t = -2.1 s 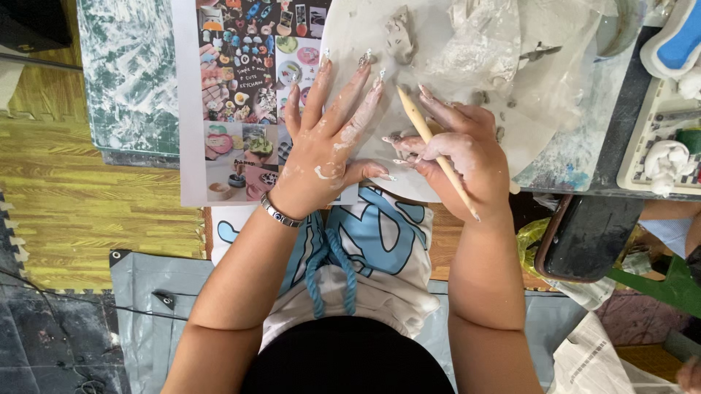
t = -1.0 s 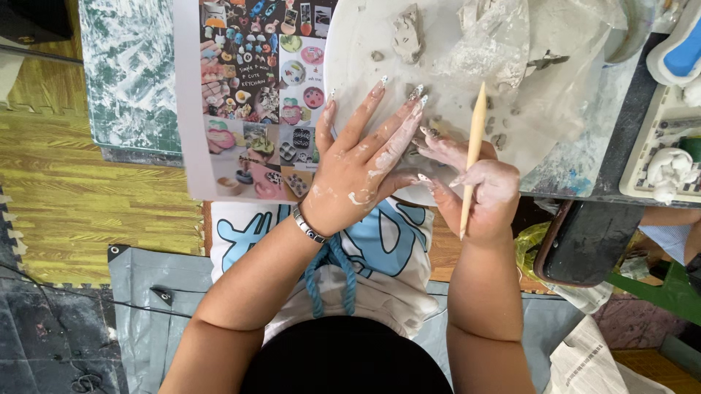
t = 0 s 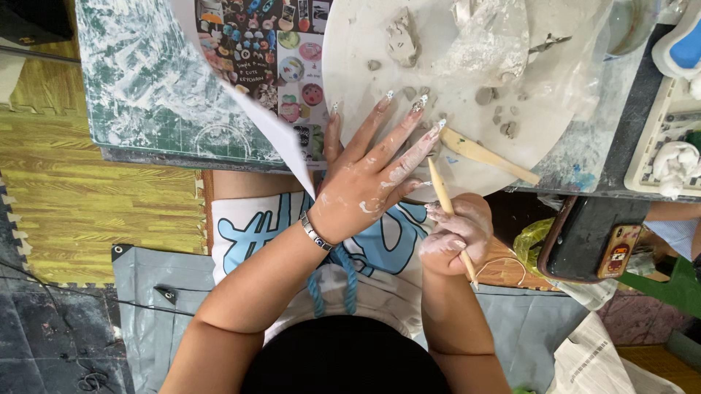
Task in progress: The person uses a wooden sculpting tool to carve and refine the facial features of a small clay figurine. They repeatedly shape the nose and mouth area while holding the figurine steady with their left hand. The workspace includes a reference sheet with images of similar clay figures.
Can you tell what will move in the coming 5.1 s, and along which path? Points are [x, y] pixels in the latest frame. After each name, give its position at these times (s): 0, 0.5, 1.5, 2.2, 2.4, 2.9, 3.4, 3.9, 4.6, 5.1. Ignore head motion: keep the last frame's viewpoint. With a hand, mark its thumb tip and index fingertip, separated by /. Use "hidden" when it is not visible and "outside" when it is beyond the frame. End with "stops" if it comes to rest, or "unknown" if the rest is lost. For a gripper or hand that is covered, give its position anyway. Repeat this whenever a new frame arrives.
double-pointed wooden sculpting stick: [451, 219] [451, 220] [456, 221] [472, 220] [502, 208] [445, 181] [451, 182] [458, 191] [503, 204] [493, 201]
left hand: [414, 185]/[436, 138] [413, 185]/[432, 134] [414, 185]/[432, 135] [413, 186]/[432, 136] [417, 181]/[417, 120] [408, 184]/[412, 123] [407, 185]/[408, 125] [404, 182]/[420, 141] [409, 177]/[415, 132] [409, 178]/[415, 133]
right hand: [460, 236]/[453, 214] [459, 240]/[443, 213] [467, 234]/[449, 213] [480, 230]/[477, 214] [502, 225]/[508, 202] [401, 191]/[419, 179] [408, 189]/[423, 175] [415, 194]/[437, 188] [539, 226]/[498, 195] [518, 207]/[494, 191]

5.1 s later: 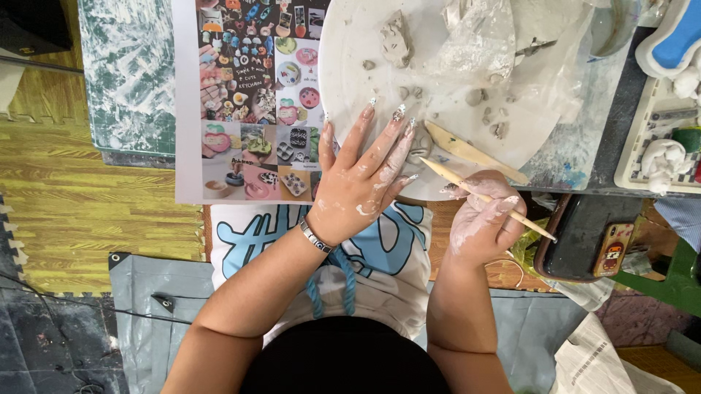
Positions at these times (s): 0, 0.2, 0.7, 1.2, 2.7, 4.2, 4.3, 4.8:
double-pointed wooden sculpting stick: [487, 198] [485, 198] [489, 213] [484, 203] [539, 200] [492, 187] stops
left hand: [406, 178]/[411, 134] [406, 177]/[411, 133] [410, 210]/[413, 167] [389, 190]/[366, 187] [415, 169]/[420, 129] [411, 171]/[421, 135] stops
right hand: [511, 204]/[488, 189] [508, 202]/[484, 188] [509, 221]/[478, 199] [501, 218]/[481, 195] [512, 194]/[510, 176] [459, 179]/[467, 162] stops

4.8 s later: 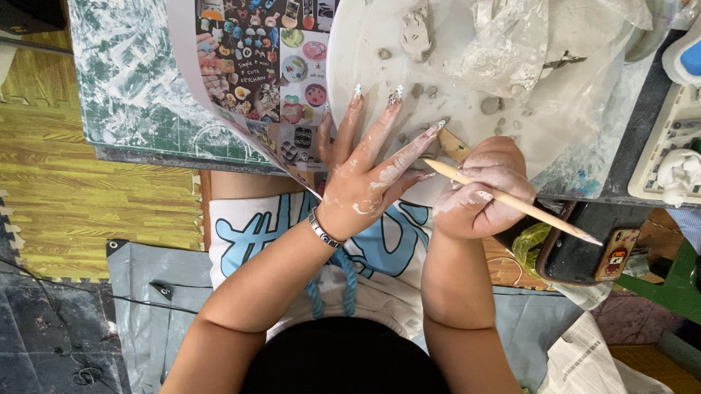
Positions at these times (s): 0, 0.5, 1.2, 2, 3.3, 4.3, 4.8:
double-pointed wooden sculpting stick: [510, 201] [511, 200] [533, 192] [523, 210] [501, 218] [467, 203] [456, 202]
left hand: [421, 176]/[433, 140] [418, 177]/[433, 140] [417, 195]/[416, 190] [431, 181]/[428, 142] [427, 178]/[428, 136] [420, 175]/[413, 134] [419, 177]/[412, 128]
right hand: [475, 194]/[483, 175] [472, 196]/[481, 174] [509, 201]/[504, 177] [488, 201]/[496, 178] [484, 201]/[492, 186] [429, 208]/[448, 198] [414, 212]/[444, 202]

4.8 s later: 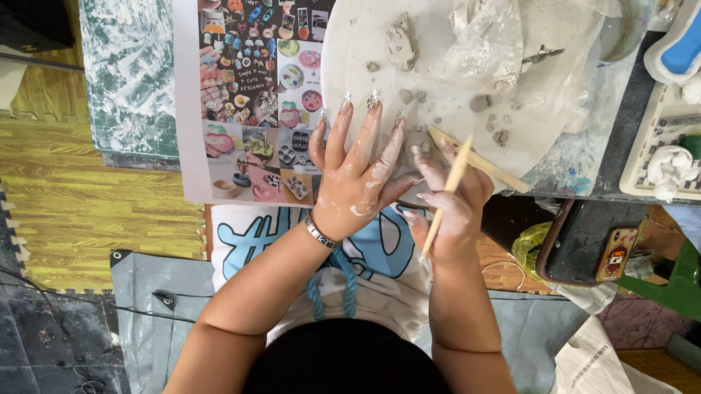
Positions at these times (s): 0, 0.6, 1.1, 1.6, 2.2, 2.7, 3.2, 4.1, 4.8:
double-pointed wooden sculpting stick: [446, 198] [459, 197] [463, 188] [463, 199] [458, 193] [458, 194] [445, 198] [505, 195] [503, 191]
left hand: [412, 177]/[401, 129] [414, 178]/[408, 129] [413, 181]/[405, 124] [414, 180]/[405, 127] [412, 173]/[417, 149] [408, 174]/[408, 142] [413, 182]/[390, 127] [408, 181]/[413, 154] [410, 182]/[417, 154]
right hand: [405, 209]/[434, 199] [417, 205]/[444, 193] [414, 199]/[449, 187] [432, 205]/[453, 190] [425, 195]/[449, 187] [424, 198]/[444, 191] [416, 203]/[432, 188] [504, 198]/[464, 178] [502, 194]/[460, 177]

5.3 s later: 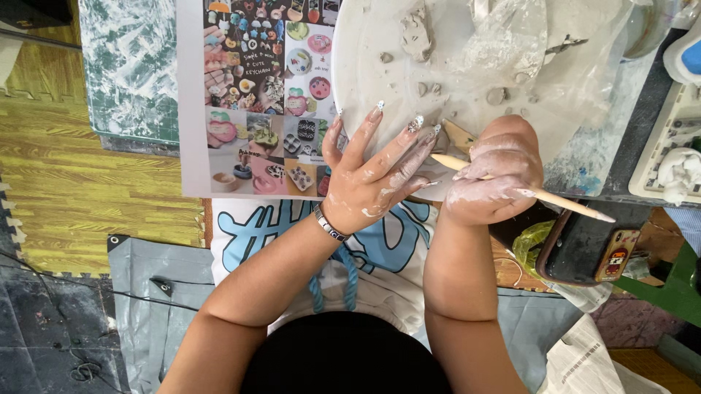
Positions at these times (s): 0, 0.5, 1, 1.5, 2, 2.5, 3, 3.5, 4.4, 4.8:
double-pointed wooden sculpting stick: [521, 188] [533, 215] [500, 197] [483, 177] [500, 187] [497, 189] [472, 189] [585, 201] [537, 199] [522, 209]
left hand: [420, 177]/[432, 147] [429, 213]/[426, 174] [405, 175]/[373, 178] [429, 175]/[401, 111] [423, 180]/[433, 152] [419, 181]/[437, 153] [423, 183]/[426, 137] [422, 191]/[436, 150] stops
right hand: [525, 187]/[477, 171] [507, 220]/[486, 216] [500, 210]/[480, 171] [482, 186]/[457, 154] [499, 203]/[489, 165] [491, 205]/[479, 167] [447, 196]/[451, 165] [575, 215]/[521, 173] [513, 178]/[485, 174] [503, 190]/[477, 174]

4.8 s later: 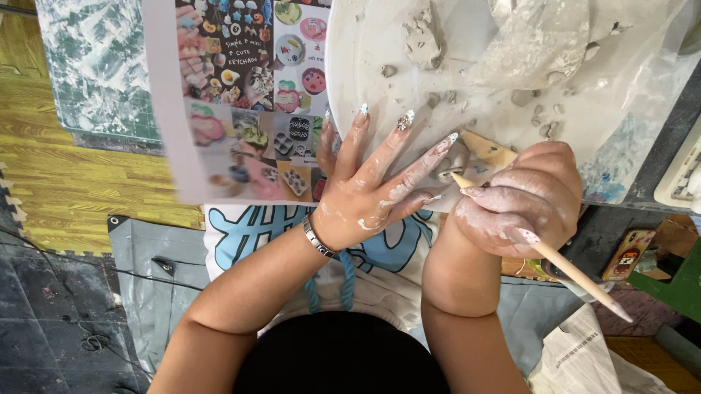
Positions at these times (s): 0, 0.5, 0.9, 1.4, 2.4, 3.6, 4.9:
double-pointed wooden sculpting stick: [539, 244] [542, 247] [536, 246] [535, 239] [553, 264] [483, 204] [493, 210]
left hand: [422, 193]/[438, 156] [422, 192]/[438, 157] [420, 192]/[440, 157] [422, 194]/[441, 165] [420, 230]/[414, 222] [427, 191]/[422, 147] [399, 191]/[430, 170]
right hand: [518, 225]/[486, 192] [522, 225]/[482, 197] [517, 227]/[483, 193] [501, 215]/[480, 186] [580, 290]/[523, 247] [445, 183]/[465, 189] [456, 190]/[479, 200]

